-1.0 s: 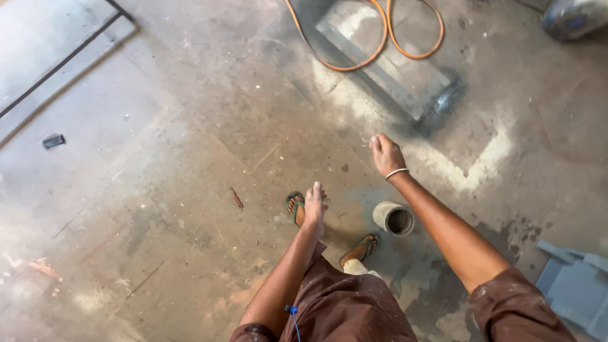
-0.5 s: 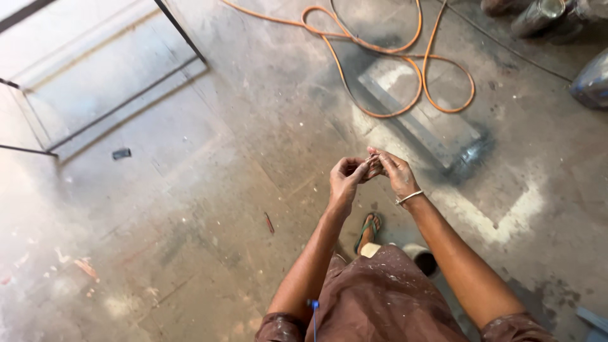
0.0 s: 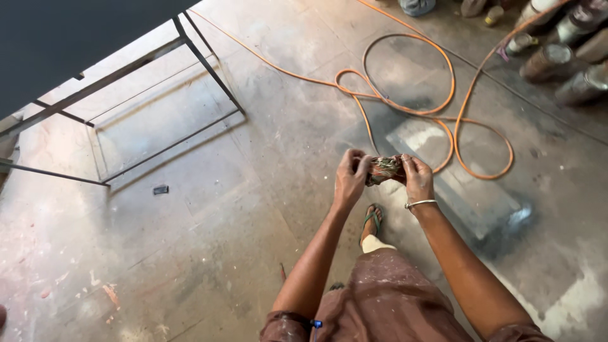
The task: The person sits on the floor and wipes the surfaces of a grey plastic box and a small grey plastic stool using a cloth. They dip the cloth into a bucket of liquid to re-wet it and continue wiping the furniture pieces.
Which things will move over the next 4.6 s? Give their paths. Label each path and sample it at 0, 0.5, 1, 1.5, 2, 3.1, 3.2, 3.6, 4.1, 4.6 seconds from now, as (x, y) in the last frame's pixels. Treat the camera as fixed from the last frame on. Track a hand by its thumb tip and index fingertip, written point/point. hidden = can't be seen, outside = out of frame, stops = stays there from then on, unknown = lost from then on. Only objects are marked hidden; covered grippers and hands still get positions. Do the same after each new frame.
stained brown patterned cloth rag: (385, 169) (401, 66) outside outside outside outside outside outside outside outside
left hand: (369, 160)/(366, 160) (379, 56)/(377, 60) outside outside outside outside outside outside outside outside
right hand: (405, 156)/(394, 159) (423, 62)/(415, 64) outside outside outside outside outside outside outside outside

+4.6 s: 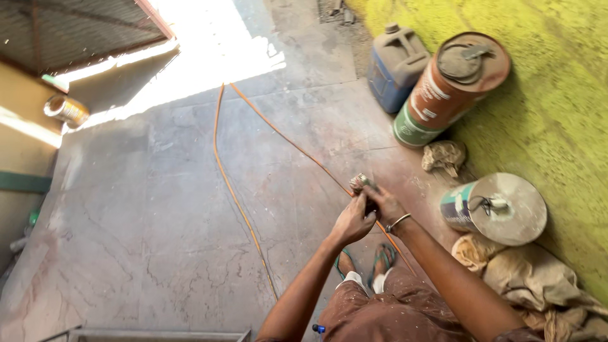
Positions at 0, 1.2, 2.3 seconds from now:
stained brown patterned cloth rag: (364, 193) (381, 63) (361, 25)
left hand: (375, 209)/(367, 185) (359, 61)/(373, 32) (356, 40)/(357, 34)
right hand: (369, 186)/(357, 186) (377, 57)/(380, 72) (368, 23)/(372, 12)

